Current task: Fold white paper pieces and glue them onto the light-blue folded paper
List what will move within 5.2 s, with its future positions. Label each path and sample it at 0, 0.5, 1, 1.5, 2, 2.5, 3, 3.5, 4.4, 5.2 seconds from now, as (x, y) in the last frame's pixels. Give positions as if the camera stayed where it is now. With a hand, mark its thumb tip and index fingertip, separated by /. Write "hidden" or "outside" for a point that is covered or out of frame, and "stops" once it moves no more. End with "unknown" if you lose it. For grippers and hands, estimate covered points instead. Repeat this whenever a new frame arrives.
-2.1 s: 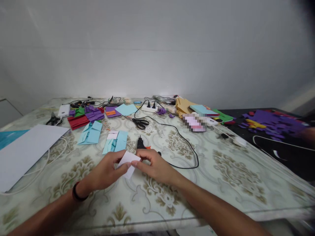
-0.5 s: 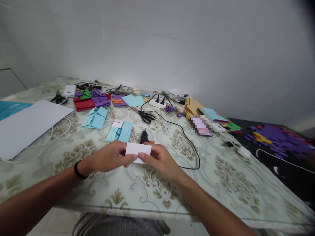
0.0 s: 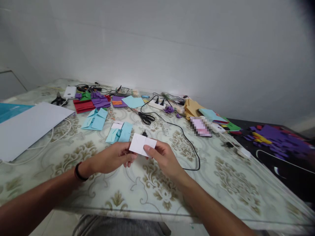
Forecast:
small white folded paper: (143, 145) (140, 150) (142, 150) (140, 150) (139, 146) (138, 146) (137, 145) (137, 142) (138, 143) (138, 146)
left hand: (137, 156)/(134, 159) (138, 159)/(142, 138) (137, 157)/(141, 143) (134, 156)/(143, 143) (133, 149)/(138, 139) (136, 153)/(136, 145) (136, 152)/(135, 145) (137, 149)/(134, 139) (132, 146)/(137, 145) (133, 144)/(133, 145)
right hand: (144, 146)/(143, 151) (140, 149)/(140, 153) (141, 149)/(141, 154) (139, 150)/(142, 156) (137, 158)/(137, 137) (140, 157)/(136, 137) (140, 155)/(144, 148) (141, 151)/(140, 148) (144, 149)/(140, 145) (142, 148)/(142, 143)

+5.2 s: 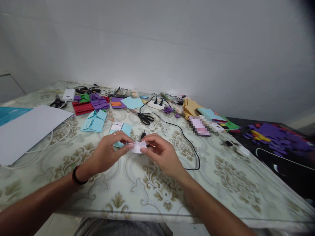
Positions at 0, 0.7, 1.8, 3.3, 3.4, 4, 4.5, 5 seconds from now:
small white folded paper: (137, 147) (136, 150) (134, 154) (138, 143) (138, 143) (137, 150) (137, 153) (137, 146)
left hand: (132, 145)/(133, 146) (135, 150)/(134, 149) (138, 155)/(135, 158) (133, 143)/(125, 152) (132, 142)/(125, 151) (134, 148)/(131, 157) (135, 147)/(134, 155) (136, 152)/(137, 143)
right hand: (141, 149)/(142, 144) (140, 149)/(141, 150) (137, 153)/(140, 158) (142, 146)/(147, 154) (143, 146)/(147, 154) (141, 148)/(144, 154) (142, 148)/(143, 156) (142, 148)/(138, 145)

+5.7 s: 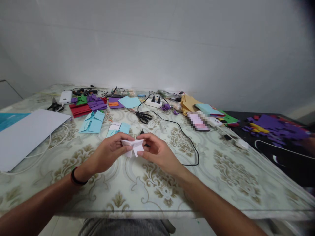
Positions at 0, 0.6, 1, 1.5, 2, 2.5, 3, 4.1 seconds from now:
small white folded paper: (133, 147) (134, 145) (137, 145) (136, 146) (134, 154) (134, 145) (132, 144) (134, 149)
left hand: (132, 147)/(133, 142) (131, 144)/(129, 143) (134, 151)/(133, 144) (131, 146)/(130, 147) (133, 152)/(131, 157) (131, 143)/(131, 141) (129, 147)/(133, 141) (134, 151)/(134, 151)
right hand: (138, 153)/(137, 139) (139, 150)/(136, 136) (139, 148)/(140, 143) (137, 148)/(140, 147) (134, 153)/(138, 156) (136, 151)/(137, 137) (136, 151)/(135, 140) (140, 146)/(139, 146)

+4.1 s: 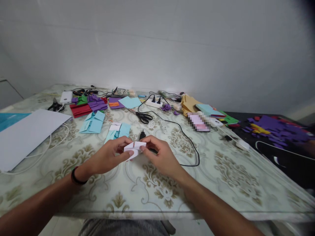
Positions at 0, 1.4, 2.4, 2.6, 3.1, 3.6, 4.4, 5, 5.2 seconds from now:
small white folded paper: (134, 149) (138, 153) (138, 151) (136, 146) (136, 154) (133, 158) (132, 180) (124, 144) (119, 132)
light-blue folded paper with white patch: (118, 132) (118, 132) (118, 132) (118, 132) (118, 132) (122, 135) (123, 148) (118, 170) (118, 170)
black hot glue gun: (143, 136) (143, 136) (143, 136) (143, 136) (143, 136) (143, 136) (143, 136) (143, 136) (143, 143)
left hand: (134, 151)/(134, 151) (132, 164)/(125, 148) (133, 158)/(138, 151) (131, 147)/(136, 146) (134, 156)/(131, 163) (122, 134)/(124, 123) (127, 152)/(129, 139) (123, 144)/(126, 135) (112, 134)/(118, 135)
right hand: (141, 146)/(140, 146) (147, 166)/(145, 144) (139, 159)/(136, 150) (139, 150)/(136, 135) (138, 151)/(143, 158) (139, 156)/(133, 158) (129, 178)/(125, 173) (138, 146)/(137, 142) (147, 144)/(149, 139)

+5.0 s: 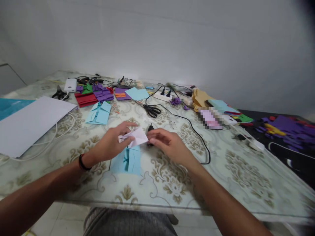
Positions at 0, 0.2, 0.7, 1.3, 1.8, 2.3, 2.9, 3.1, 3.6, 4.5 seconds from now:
small white folded paper: (135, 137) (129, 125) (137, 129) stops
black hot glue gun: (152, 134) (155, 137) (158, 135) (155, 149) (152, 153) (152, 153) (154, 152) (155, 152) (157, 151) (156, 147)
left hand: (132, 137)/(136, 128) (121, 126)/(127, 127) (129, 162)/(136, 127) (129, 161)/(137, 132) (129, 156)/(136, 133) (129, 155)/(136, 133) (129, 155)/(136, 133) (128, 155)/(135, 132) (128, 154)/(136, 132) (127, 151)/(133, 127)
right hand: (149, 141)/(147, 136) (157, 138)/(159, 133) (163, 142)/(160, 135) (152, 159)/(148, 156) (147, 164)/(146, 162) (146, 164)/(146, 161) (150, 164)/(147, 162) (152, 163)/(151, 163) (157, 161)/(160, 161) (153, 158)/(151, 155)

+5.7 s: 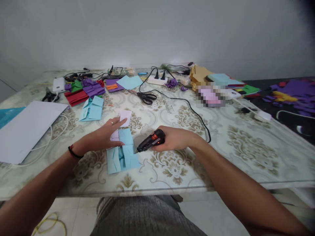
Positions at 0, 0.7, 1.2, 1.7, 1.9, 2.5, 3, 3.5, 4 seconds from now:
black hot glue gun: (152, 140) (153, 147) (149, 146) (146, 141) (146, 140) (146, 141) (147, 145) (148, 150) (148, 154)
right hand: (153, 150)/(160, 149) (158, 156)/(161, 154) (149, 157)/(153, 153) (144, 150)/(144, 148) (144, 150)/(143, 147) (146, 150)/(145, 149) (147, 156)/(151, 153) (150, 160)/(153, 158) (152, 162)/(153, 161)

